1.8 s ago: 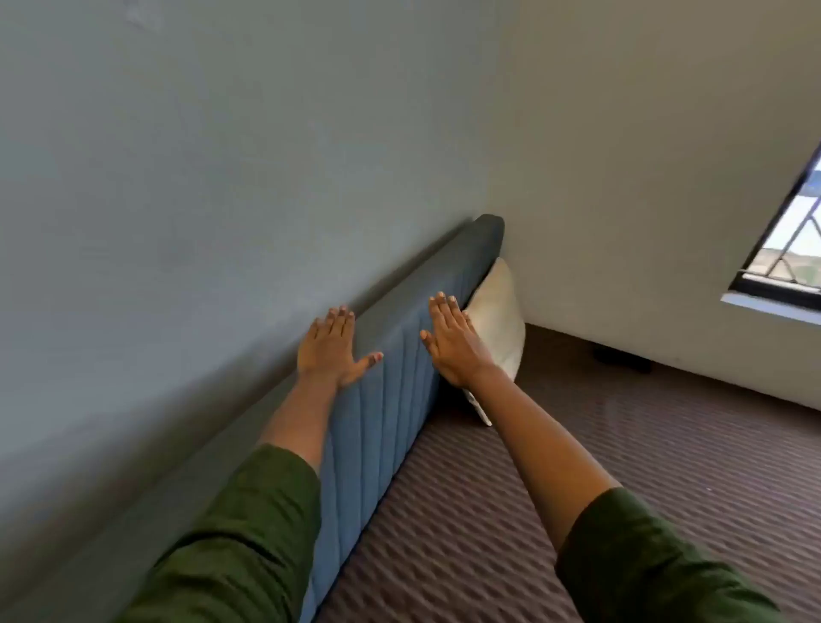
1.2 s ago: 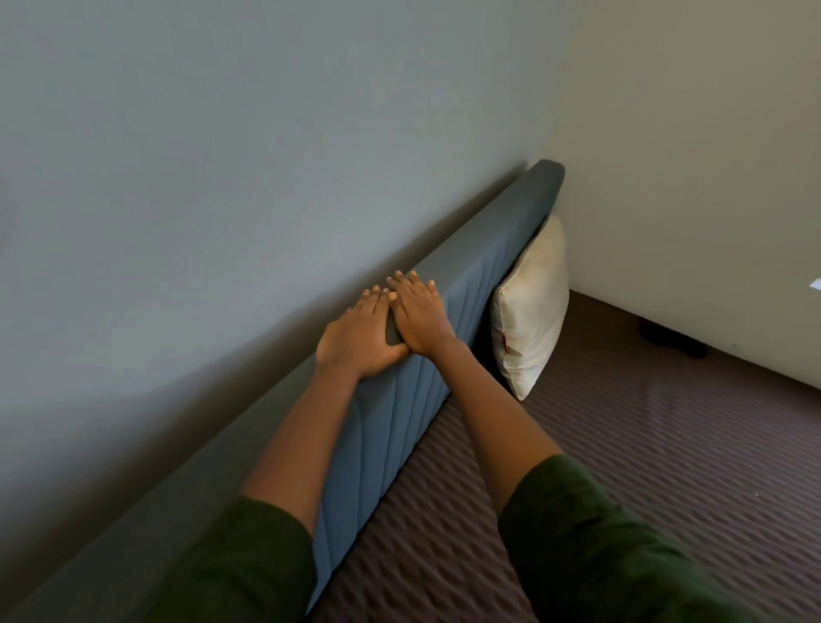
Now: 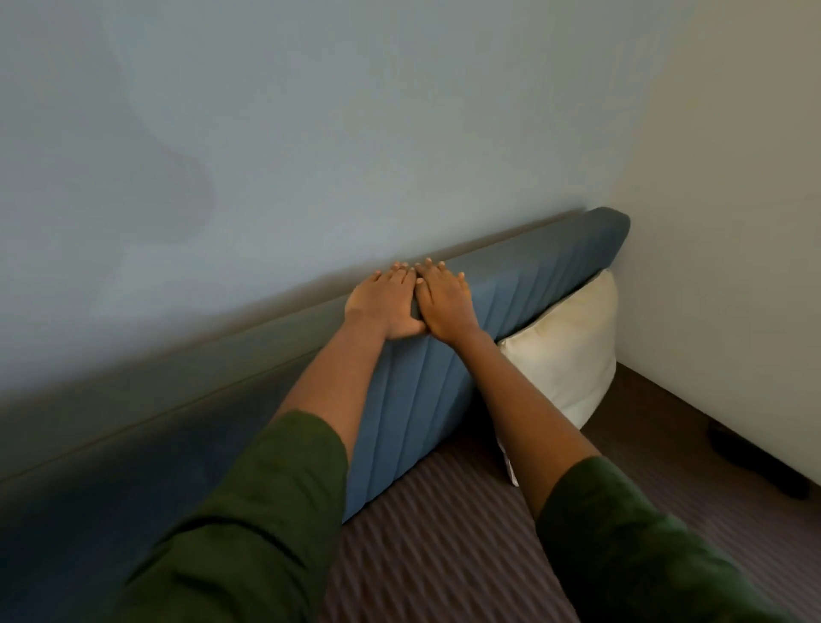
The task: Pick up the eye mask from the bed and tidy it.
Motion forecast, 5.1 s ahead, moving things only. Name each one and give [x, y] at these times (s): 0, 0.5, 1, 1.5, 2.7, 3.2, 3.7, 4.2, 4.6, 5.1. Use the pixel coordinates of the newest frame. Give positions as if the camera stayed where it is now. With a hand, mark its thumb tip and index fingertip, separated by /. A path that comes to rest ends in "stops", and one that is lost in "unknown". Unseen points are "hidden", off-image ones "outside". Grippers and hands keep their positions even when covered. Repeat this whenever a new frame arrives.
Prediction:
left hand: [431, 321]/[416, 263] [419, 324]/[406, 258] [423, 326]/[416, 261] [436, 315]/[429, 265] [525, 275]/[533, 232] [529, 279]/[534, 232] [570, 258]/[562, 217] [569, 262]/[560, 218] [566, 264]/[558, 221] [642, 303]/[630, 265]
right hand: [423, 279]/[419, 267] [424, 280]/[407, 264] [427, 284]/[422, 264] [436, 284]/[435, 267] [533, 255]/[534, 244] [534, 255]/[537, 243] [567, 235]/[568, 225] [569, 232]/[572, 222] [565, 235]/[569, 225] [647, 270]/[660, 258]

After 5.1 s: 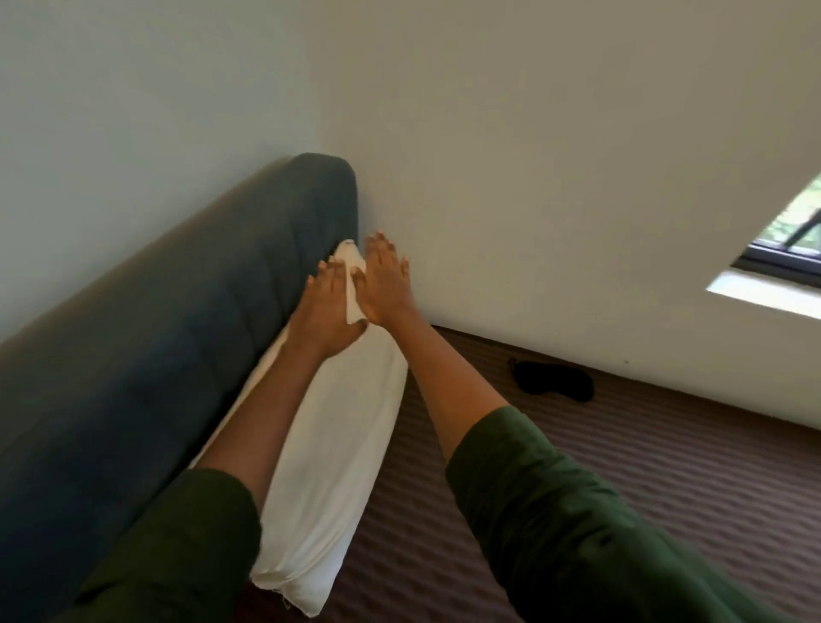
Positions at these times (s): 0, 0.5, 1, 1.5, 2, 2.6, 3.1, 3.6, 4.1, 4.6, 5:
black eye mask: [553, 379] [553, 379] [553, 379] [553, 379] [553, 379] [531, 388] [511, 417] [433, 391] [257, 374] [140, 439] [125, 462]
left hand: [368, 321]/[337, 263] [449, 429]/[439, 381] [465, 437]/[454, 406] [463, 437]/[452, 404] [464, 438]/[453, 405] [464, 437]/[453, 405] [451, 452]/[445, 423] [400, 371]/[403, 325] [200, 380]/[162, 300] [87, 478]/[83, 370] [94, 458]/[63, 348]
right hand: [358, 267]/[374, 236] [499, 371]/[518, 357] [512, 395]/[532, 381] [509, 395]/[520, 388] [508, 395]/[521, 382] [518, 398]/[515, 396] [481, 428]/[488, 421] [445, 355]/[443, 379] [240, 351]/[261, 344] [55, 363]/[59, 350] [48, 367]/[27, 342]

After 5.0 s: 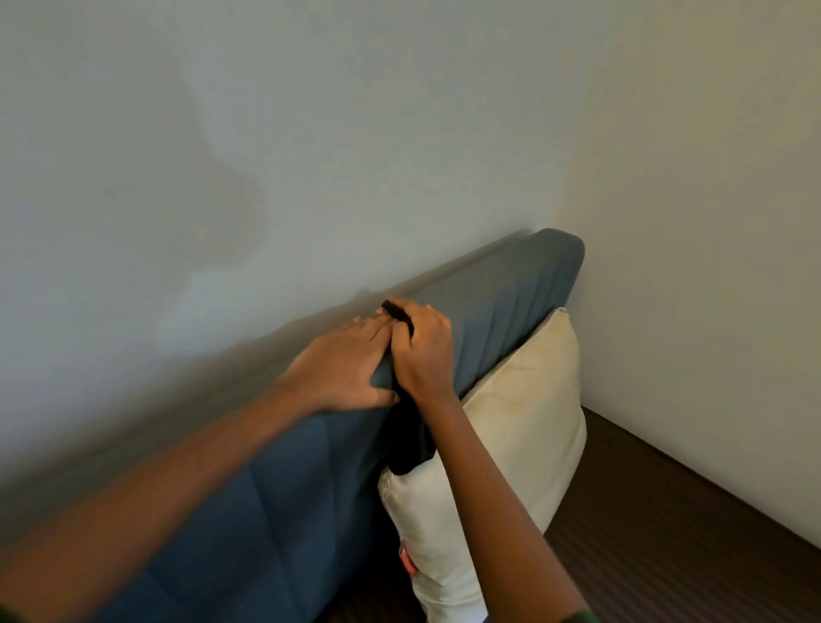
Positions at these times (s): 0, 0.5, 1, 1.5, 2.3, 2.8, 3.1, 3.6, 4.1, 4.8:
black eye mask: [410, 411] [407, 410] [410, 411] [410, 415] [412, 414] [338, 420] [306, 434] [313, 436] [311, 435] outside
left hand: [406, 396]/[407, 315] [413, 381]/[411, 304] [409, 383]/[409, 306] [401, 378]/[404, 305] [402, 381]/[409, 315] [216, 490]/[207, 388] [161, 495]/[140, 420] [170, 497]/[144, 439] [165, 500]/[142, 437] unknown
right hand: [399, 324]/[385, 305] [405, 327]/[388, 303] [406, 325]/[391, 302] [399, 321]/[386, 300] [404, 320]/[389, 306] [240, 363]/[238, 358] [177, 412]/[195, 419] [200, 417]/[207, 437] [196, 415]/[205, 427] unknown

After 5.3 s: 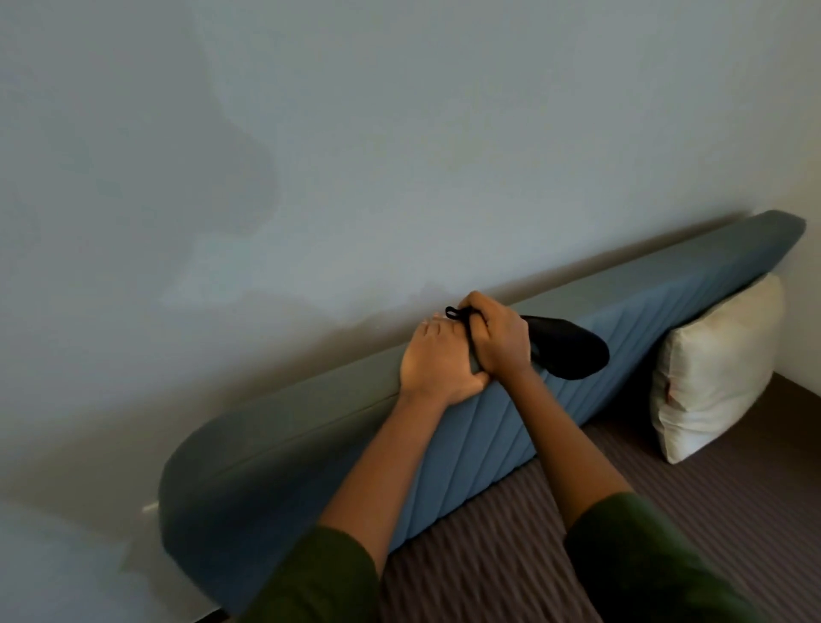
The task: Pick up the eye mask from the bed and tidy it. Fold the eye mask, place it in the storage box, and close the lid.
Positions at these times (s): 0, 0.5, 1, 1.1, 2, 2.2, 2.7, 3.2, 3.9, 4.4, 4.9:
black eye mask: [543, 342] [546, 341] [547, 343] [530, 337] outside hidden hidden hidden hidden hidden hidden
left hand: [488, 367]/[462, 322] [490, 366]/[464, 322] [462, 392]/[439, 321] [446, 401]/[424, 328] outside unknown
right hand: [475, 314]/[462, 314] [475, 314]/[465, 315] [468, 325]/[458, 318] [452, 333]/[439, 323] outside unknown

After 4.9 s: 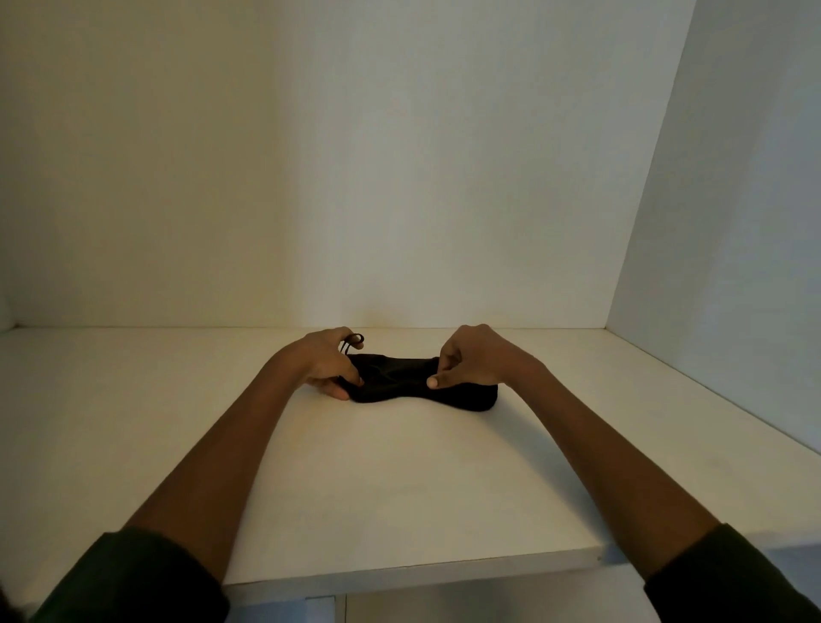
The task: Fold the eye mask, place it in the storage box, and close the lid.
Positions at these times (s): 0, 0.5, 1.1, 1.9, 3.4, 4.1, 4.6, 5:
left hand: [359, 384]/[365, 348] [350, 372]/[363, 334] [359, 368]/[369, 344] [363, 357]/[351, 382] [351, 368]/[349, 355] [337, 365]/[354, 352] [339, 367]/[354, 355] [332, 369]/[356, 358]
right hand: [425, 383]/[439, 379] [500, 354]/[505, 372] [484, 374]/[503, 372] [489, 370]/[480, 358] [487, 345]/[481, 318] [504, 358]/[495, 347] [491, 370]/[504, 366] [497, 362]/[489, 348]

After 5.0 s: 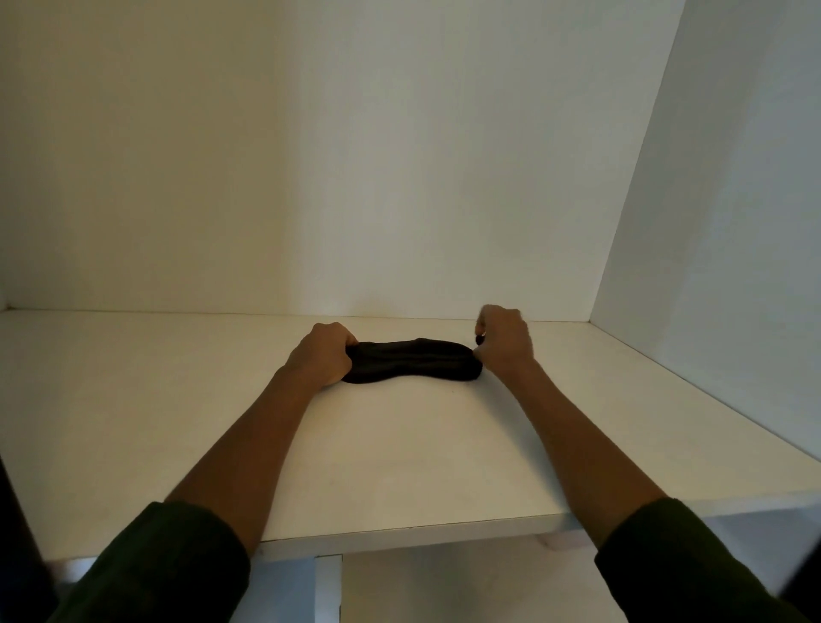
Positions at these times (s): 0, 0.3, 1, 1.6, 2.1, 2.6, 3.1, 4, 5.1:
black eye mask: [410, 360] [406, 359] [414, 359] [406, 360] [404, 355] [382, 357] [382, 358] [397, 357] [432, 358]
left hand: [331, 354]/[354, 345] [331, 355]/[362, 340] [350, 347]/[363, 342] [446, 363]/[391, 326] [445, 364]/[387, 330] [427, 367]/[400, 333] [419, 365]/[394, 323] [382, 359]/[396, 334] [479, 365]/[433, 324]
right hand: [488, 350]/[481, 337] [469, 349]/[458, 347] [465, 353]/[469, 343] [456, 358]/[486, 352] [462, 325]/[458, 317] [390, 288]/[375, 289] [381, 301]/[377, 294] [412, 293]/[403, 281] [479, 353]/[500, 348]

